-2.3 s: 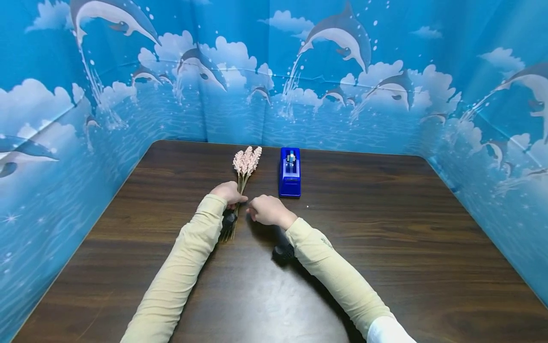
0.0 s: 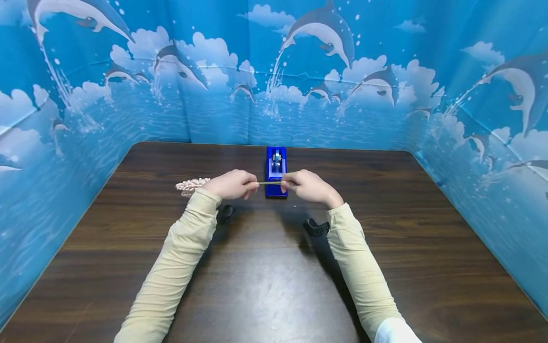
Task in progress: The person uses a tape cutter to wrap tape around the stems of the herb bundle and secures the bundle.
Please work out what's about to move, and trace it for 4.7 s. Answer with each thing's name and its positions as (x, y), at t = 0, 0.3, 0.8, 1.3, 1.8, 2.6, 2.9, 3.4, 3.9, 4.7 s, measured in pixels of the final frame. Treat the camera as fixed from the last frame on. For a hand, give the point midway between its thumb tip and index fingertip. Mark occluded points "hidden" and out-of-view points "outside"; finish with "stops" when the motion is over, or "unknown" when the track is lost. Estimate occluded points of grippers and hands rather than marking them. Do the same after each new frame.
pink flower herb bundle: (226, 185) (226, 187) (226, 190) (234, 192) (241, 196) (248, 192) (246, 189) (244, 186) (241, 184) (224, 190)
blue tape dispenser: (276, 172) (276, 172) (276, 172) (276, 172) (276, 172) (276, 167) (275, 164) (273, 160) stops
left hand: (250, 190) (252, 191) (251, 193) (256, 195) (268, 194) (275, 187) (273, 183) (271, 178) (266, 177) (249, 191)
right hand: (277, 187) (277, 189) (283, 186) (277, 173) (273, 172) (274, 172) (276, 173) (272, 178) (269, 185) (275, 172)

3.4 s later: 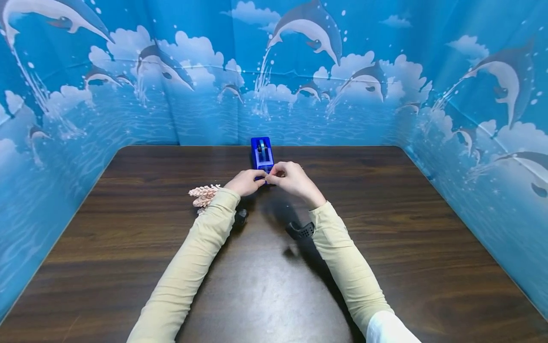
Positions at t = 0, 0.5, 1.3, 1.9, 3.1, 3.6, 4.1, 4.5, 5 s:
pink flower herb bundle: (235, 188) (231, 186) (214, 193) (203, 189) stops
left hand: (262, 179) (257, 177) (239, 193) (231, 190) (232, 189) (233, 191) stops
right hand: (262, 179) (259, 186) (265, 173) (257, 194) (268, 207) (261, 185) stops

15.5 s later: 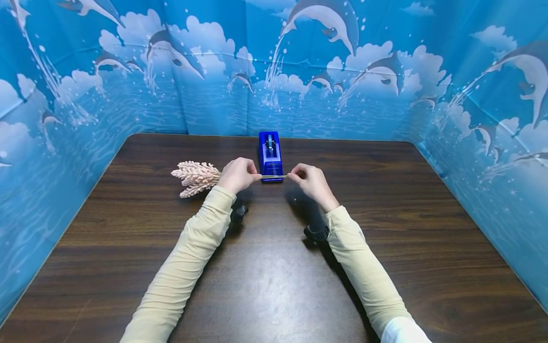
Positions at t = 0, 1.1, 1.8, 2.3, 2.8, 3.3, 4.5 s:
pink flower herb bundle: (224, 177) (227, 184) (226, 180) (223, 180) (225, 188) (226, 182) (225, 180)

